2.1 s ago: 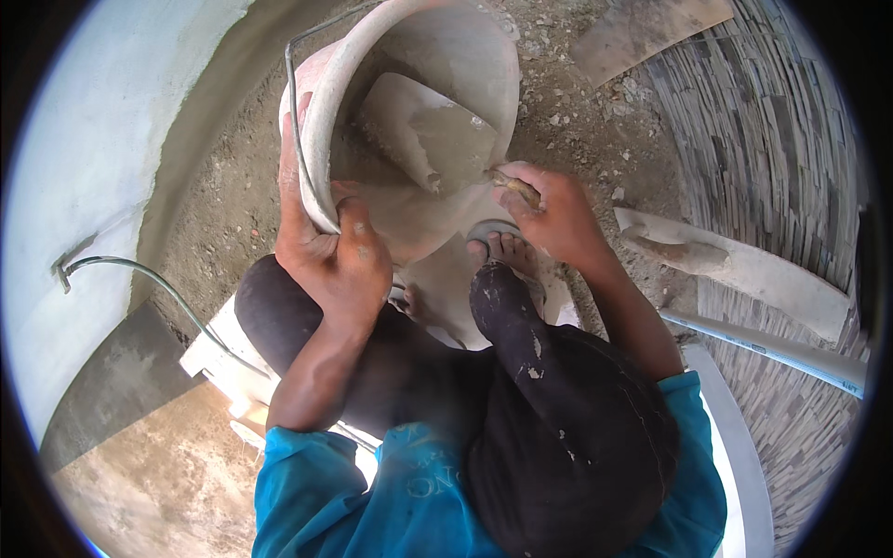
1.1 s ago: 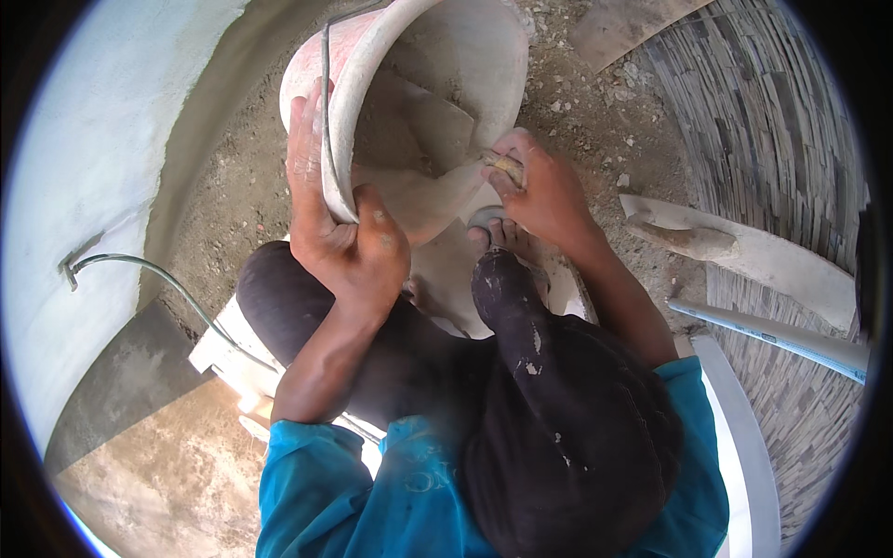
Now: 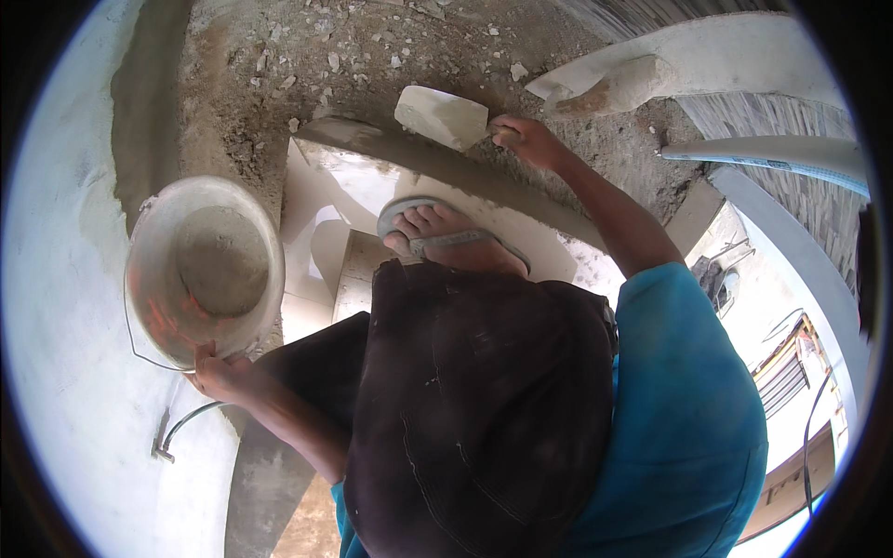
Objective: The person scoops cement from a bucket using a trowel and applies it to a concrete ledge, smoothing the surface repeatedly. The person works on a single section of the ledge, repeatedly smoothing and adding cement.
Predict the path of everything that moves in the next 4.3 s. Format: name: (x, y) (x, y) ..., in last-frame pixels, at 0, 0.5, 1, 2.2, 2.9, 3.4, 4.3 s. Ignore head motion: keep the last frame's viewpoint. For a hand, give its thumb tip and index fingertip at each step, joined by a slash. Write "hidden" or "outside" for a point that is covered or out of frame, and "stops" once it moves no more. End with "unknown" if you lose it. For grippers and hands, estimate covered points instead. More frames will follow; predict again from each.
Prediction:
pale plastic cement bucket with wire handle: (205, 272) (206, 276) (203, 279) (202, 289) (205, 295) (199, 290) (196, 284)
metal trowel with wooden handle: (445, 119) (420, 131) (398, 141) (395, 117) (345, 127) (393, 124) (446, 157)
left hand: (202, 338)/(195, 334) (218, 345)/(205, 337) (212, 344)/(204, 338) (213, 361)/(205, 351) (214, 367)/(207, 361) (209, 362)/(201, 357) (203, 357)/(202, 349)
right hand: (494, 141)/(490, 127) (475, 142)/(474, 126) (463, 153)/(460, 134) (447, 131)/(449, 113) (409, 127)/(406, 109) (462, 135)/(461, 118) (505, 173)/(504, 155)

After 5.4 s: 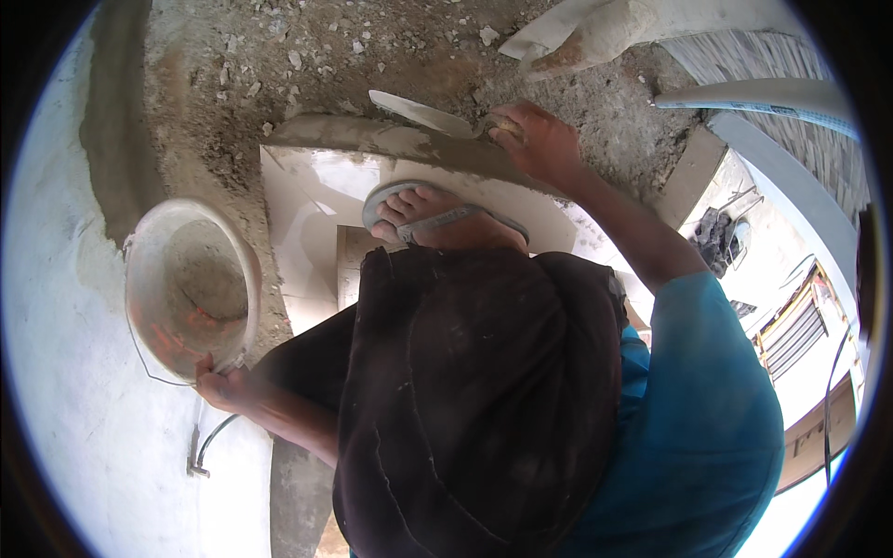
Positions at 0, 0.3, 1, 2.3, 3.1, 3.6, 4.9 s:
pale plastic cement bucket with wire handle: (193, 290) (196, 306) (206, 313) (238, 273) (250, 278) (258, 281) (279, 288)
metal trowel with wooden handle: (427, 114) (414, 123) (380, 151) (518, 50) (723, 315) (576, 160) (295, 222)
left hand: (205, 367)/(206, 354) (208, 388)/(210, 365) (226, 391)/(216, 382) (239, 348)/(227, 333) (226, 339)/(187, 310) (245, 347)/(212, 324) (289, 352)/(256, 338)
right hand: (497, 137)/(495, 118) (474, 129)/(471, 111) (450, 156)/(442, 133) (602, 162)/(625, 113) (682, 355)/(688, 353) (609, 243)/(622, 217) (372, 210)/(364, 178)

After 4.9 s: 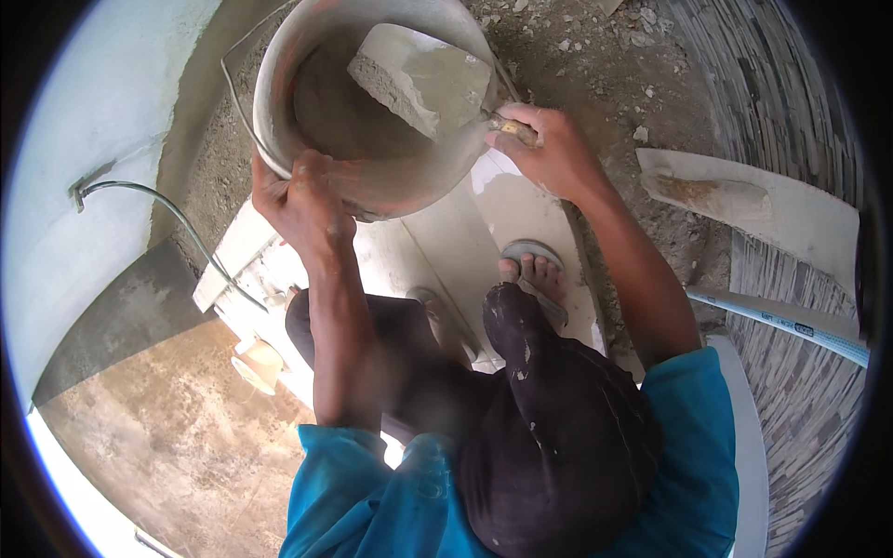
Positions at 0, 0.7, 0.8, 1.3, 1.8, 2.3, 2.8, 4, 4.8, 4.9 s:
pale plastic cement bucket with wire handle: (374, 100) (325, 86) (322, 84) (306, 85) (296, 83) (301, 80) (294, 76) stops
metal trowel with wooden handle: (426, 84) (590, 176) (584, 174) (567, 158) (557, 160) (556, 170) (567, 190) (572, 210) (588, 229) (589, 229)
left hand: (316, 154)/(297, 116) (260, 152)/(251, 121) (255, 153)/(250, 125) (247, 146)/(241, 132) (244, 157)/(222, 134) (244, 143)/(238, 136) (238, 134)/(236, 123) (235, 130)/(228, 123) (222, 127)/(230, 127) (224, 128)/(229, 126)
right hand: (492, 140)/(502, 118) (602, 232)/(612, 218) (599, 225)/(608, 212) (590, 205)/(597, 192) (587, 208)/(596, 194) (589, 219)/(599, 204) (600, 239)/(612, 223) (597, 256)/(608, 243) (608, 276)/(617, 259) (611, 275)/(619, 259)

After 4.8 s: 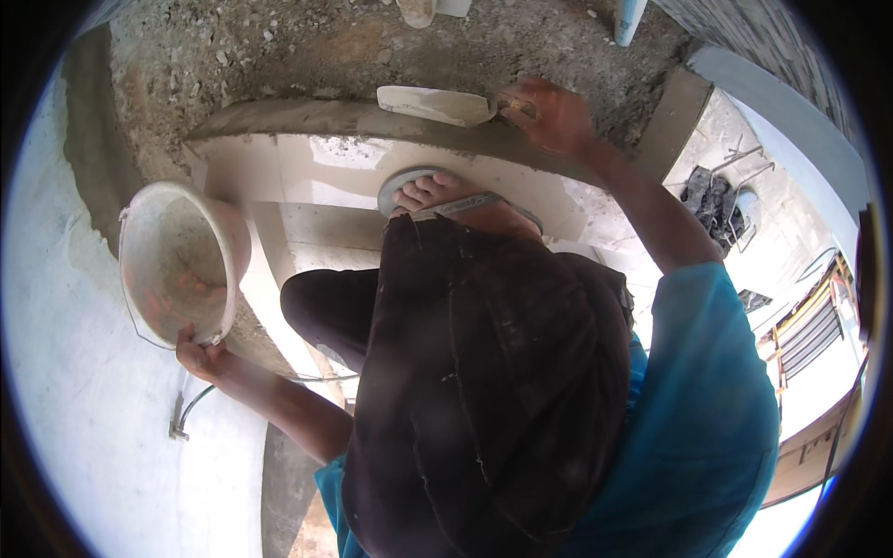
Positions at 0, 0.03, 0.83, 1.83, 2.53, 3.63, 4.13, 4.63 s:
pale plastic cement bucket with wire handle: (181, 265) (182, 264) (180, 262) (168, 242) (143, 188) (157, 197) (179, 184) (193, 239)
metal trowel with wooden handle: (440, 105) (445, 102) (451, 118) (591, 134) (654, 304) (711, 311) (725, 295) (644, 134)
left hand: (182, 329)/(190, 319) (183, 328)/(190, 320) (185, 321)/(184, 314) (163, 306)/(169, 296) (153, 264)/(148, 255) (170, 280)/(157, 268) (163, 251)/(146, 232) (188, 298)/(162, 285)
right hand: (508, 116)/(499, 93) (513, 111)/(505, 90) (522, 123)/(511, 107) (607, 200)/(617, 175) (600, 309)/(620, 313) (673, 294)/(676, 304) (685, 296)/(688, 305) (634, 229)/(657, 203)

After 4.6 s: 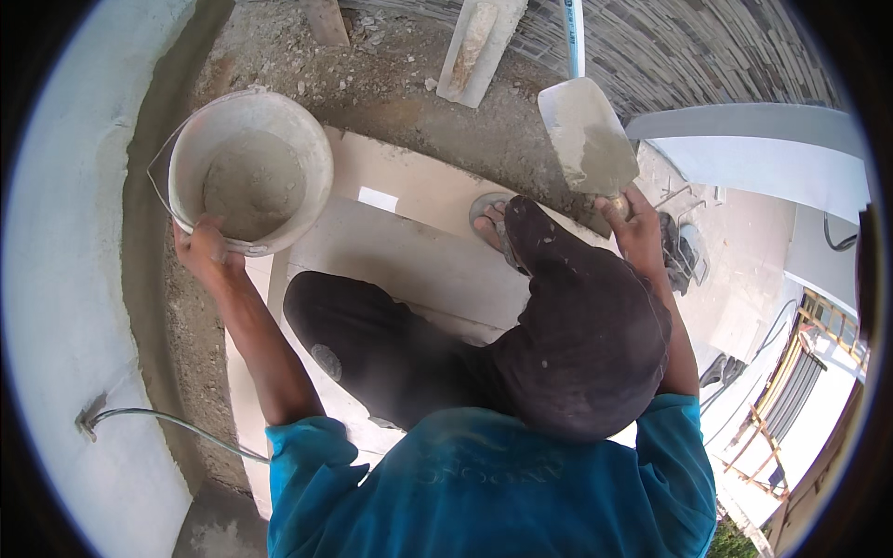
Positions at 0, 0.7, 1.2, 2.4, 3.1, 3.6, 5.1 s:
pale plastic cement bucket with wire handle: (251, 172) (391, 153) (402, 153) (302, 200) (290, 201) (283, 203) (281, 202)
metal trowel with wooden handle: (587, 138) (396, 154) (405, 175) (501, 189) (495, 193) (501, 197) (495, 191)
left hand: (211, 218)/(193, 195) (376, 198)/(324, 171) (392, 190)/(340, 173) (268, 241)/(249, 244) (255, 240)/(241, 245) (248, 242)/(236, 249) (243, 240)/(236, 248)
right hand: (598, 203)/(609, 190) (465, 156)/(455, 141) (466, 175)/(456, 164) (540, 199)/(535, 188) (540, 199)/(536, 189) (549, 204)/(544, 188) (542, 201)/(535, 185)

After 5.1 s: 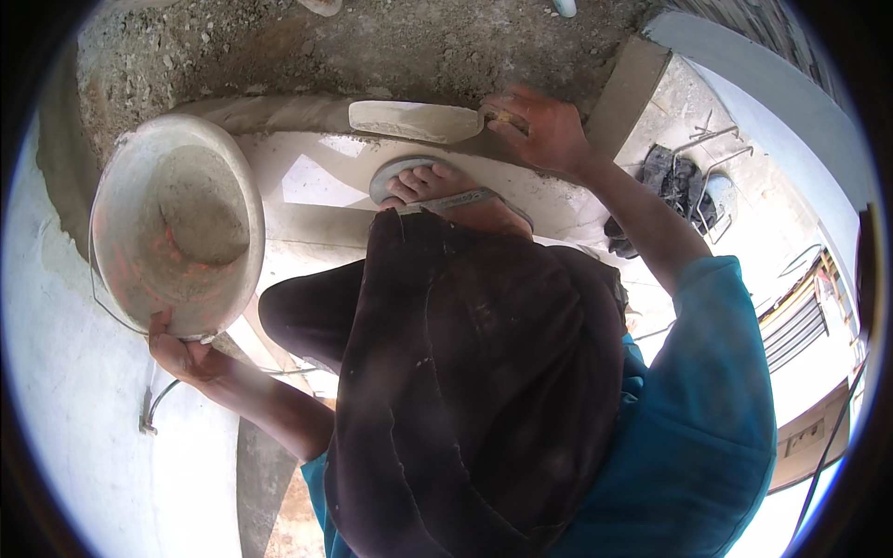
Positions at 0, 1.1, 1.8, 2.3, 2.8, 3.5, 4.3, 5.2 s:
pale plastic cement bucket with wire handle: (177, 227) (179, 225) (178, 221) (174, 222) (175, 223) (174, 223) (176, 220) (235, 207)
metal trowel with wooden handle: (420, 121) (508, 129) (475, 134) (473, 146) (517, 133) (502, 148) (529, 162) (301, 150)
left hand: (160, 308)/(164, 295) (169, 307)/(170, 289) (166, 302)/(165, 287) (161, 303)/(164, 287) (162, 304)/(165, 288) (161, 302)/(165, 287) (163, 300)/(167, 285) (235, 286)/(181, 247)
right hand: (496, 129)/(486, 103) (571, 145)/(571, 129) (551, 148)/(541, 133) (549, 163)/(543, 144) (582, 152)/(581, 135) (573, 169)/(568, 154) (604, 190)/(596, 174) (397, 127)/(389, 103)

